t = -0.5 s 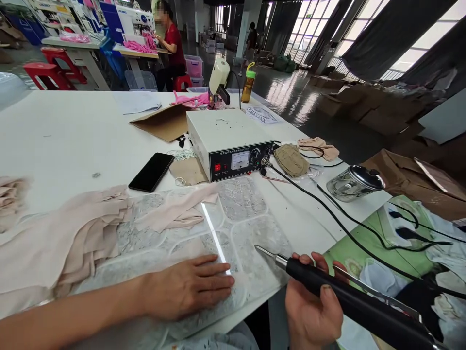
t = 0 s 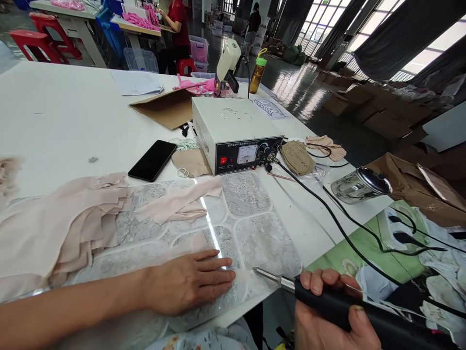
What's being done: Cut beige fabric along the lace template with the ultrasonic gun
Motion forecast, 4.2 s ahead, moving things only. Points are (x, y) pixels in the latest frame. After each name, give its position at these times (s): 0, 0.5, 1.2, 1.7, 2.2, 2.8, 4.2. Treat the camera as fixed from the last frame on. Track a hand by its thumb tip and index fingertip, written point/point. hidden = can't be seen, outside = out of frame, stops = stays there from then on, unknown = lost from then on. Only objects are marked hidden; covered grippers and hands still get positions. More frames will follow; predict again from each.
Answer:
black ultrasonic cutting gun: (364, 317) (349, 314) (344, 311) (342, 310) (337, 305) (355, 330) (324, 321)
sheer beige fabric piece: (191, 267) (188, 270) (188, 270) (187, 269) (187, 270) (182, 272) (181, 285)
left hand: (216, 297)/(235, 290) (214, 297)/(233, 289) (215, 298)/(232, 287) (214, 299)/(231, 288) (213, 298)/(232, 287) (214, 301)/(229, 288) (204, 300)/(221, 289)
right hand: (355, 303)/(345, 284) (355, 310)/(338, 292) (350, 311)/(334, 295) (342, 306)/(333, 298) (327, 295)/(322, 290) (331, 309)/(328, 300) (300, 302)/(301, 300)

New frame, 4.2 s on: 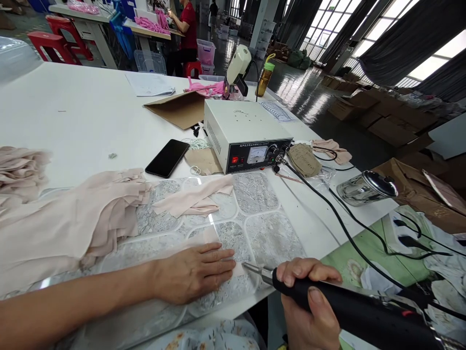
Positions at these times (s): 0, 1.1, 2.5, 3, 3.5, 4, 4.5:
black ultrasonic cutting gun: (339, 301) (352, 318) (385, 283) (365, 275) (369, 271) (375, 271) (369, 270)
sheer beige fabric piece: (198, 272) (197, 275) (216, 254) (208, 258) (207, 256) (208, 251) (206, 255)
left hand: (220, 287)/(235, 278) (219, 278)/(234, 270) (244, 263)/(262, 253) (240, 263)/(255, 253) (240, 260)/(245, 256) (237, 257)/(238, 250) (238, 257)/(236, 251)
right hand: (315, 285)/(315, 284) (330, 302)/(330, 297) (342, 255)/(339, 249) (336, 252)/(336, 248) (336, 248)/(336, 245) (336, 246)/(336, 243) (333, 246)/(333, 242)

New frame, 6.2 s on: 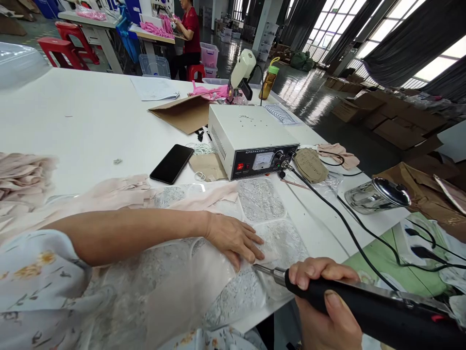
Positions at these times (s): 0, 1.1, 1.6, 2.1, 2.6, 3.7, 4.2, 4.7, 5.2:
black ultrasonic cutting gun: (357, 304) (334, 304) (396, 338) outside (363, 308) (339, 287) (332, 280) stops
sheer beige fabric piece: (197, 282) (192, 284) (198, 279) (209, 298) (212, 298) (217, 298) (219, 286) stops
left hand: (237, 272)/(241, 269) (238, 274)/(240, 270) (247, 279)/(252, 272) (237, 341)/(251, 322) (209, 299)/(226, 290) (216, 284)/(236, 279) (210, 273)/(222, 279) (213, 273)/(220, 278) (216, 273)/(219, 278)
right hand: (327, 285)/(327, 280) (310, 289)/(308, 285) (369, 316)/(361, 304) (394, 334)/(385, 317) (333, 286)/(330, 275) (316, 273)/(310, 261) (312, 266)/(307, 255) stops

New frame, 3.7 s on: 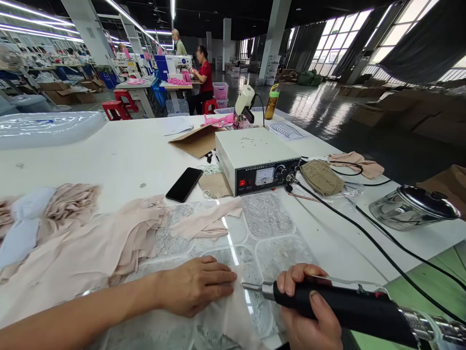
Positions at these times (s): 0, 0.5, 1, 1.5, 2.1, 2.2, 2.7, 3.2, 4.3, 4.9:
black ultrasonic cutting gun: (339, 307) (331, 298) (327, 296) (329, 297) (330, 289) (330, 289) (328, 291) (327, 282) (326, 280) (323, 277)
sheer beige fabric piece: (217, 311) (221, 301) stops
left hand: (217, 297)/(236, 294) (213, 287)/(224, 294) (216, 287)/(222, 293) (219, 287)/(222, 293) (213, 292)/(221, 294) (212, 293)/(221, 294) (209, 293)/(220, 293) (211, 292)/(220, 293) (218, 288)/(225, 292) (218, 293)/(224, 291)
right hand: (314, 289)/(308, 276) (309, 282)/(305, 269) (309, 280)/(302, 269) (311, 281)/(304, 271) (310, 274)/(307, 266) (309, 275)/(307, 267) (304, 275)/(305, 272) (303, 266)/(301, 261) (304, 265)/(301, 259) (301, 264)/(299, 258)

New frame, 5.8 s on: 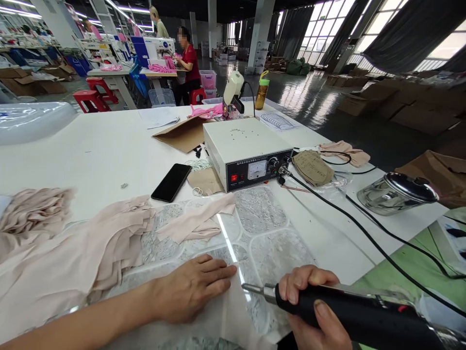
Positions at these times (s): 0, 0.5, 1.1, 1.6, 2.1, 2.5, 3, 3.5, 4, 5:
black ultrasonic cutting gun: (342, 311) (358, 330) (350, 318) (337, 306) (334, 305) (333, 304) (338, 311) (337, 322) (360, 348) outside
left hand: (209, 295)/(231, 288) (216, 296)/(245, 285) (216, 300)/(240, 289) (218, 301)/(239, 290) (218, 299)/(237, 290) (220, 300)/(237, 290) (220, 299)/(237, 292) (220, 303)/(237, 295) (218, 300)/(238, 297) (220, 312)/(238, 307)
right hand: (323, 294)/(314, 287) (336, 315)/(323, 305) (330, 301)/(322, 293) (315, 292)/(311, 284) (311, 291)/(308, 283) (310, 290)/(307, 279) (313, 295)/(310, 290) (312, 305)/(308, 301) (339, 333)/(330, 325) (331, 337)/(322, 322)

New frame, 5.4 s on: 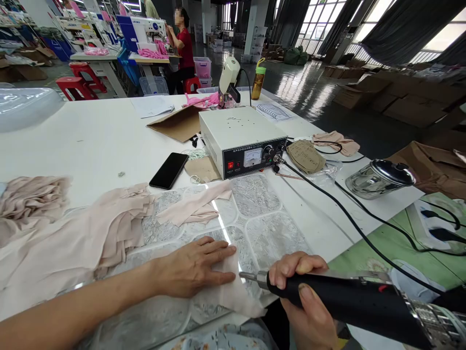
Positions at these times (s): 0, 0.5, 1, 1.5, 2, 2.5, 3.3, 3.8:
black ultrasonic cutting gun: (333, 296) (366, 333) (369, 332) (363, 317) (358, 311) (346, 308) (355, 317) (361, 327)
sheer beige fabric piece: (213, 284) (211, 282) (205, 280) (201, 273) (200, 273) (200, 273) (203, 267) (203, 269)
left hand: (214, 276)/(233, 276) (213, 278)/(234, 278) (224, 298)/(244, 290) (227, 303)/(242, 288) (227, 306)/(240, 292) (227, 302)/(241, 291) (223, 296)/(234, 279) (229, 305)/(240, 284)
right hand: (308, 282)/(304, 280) (342, 319)/(331, 306) (346, 315)/(337, 305) (333, 301)/(324, 290) (329, 294)/(320, 285) (314, 291)/(309, 285) (333, 306)/(324, 296) (337, 310)/(328, 303)

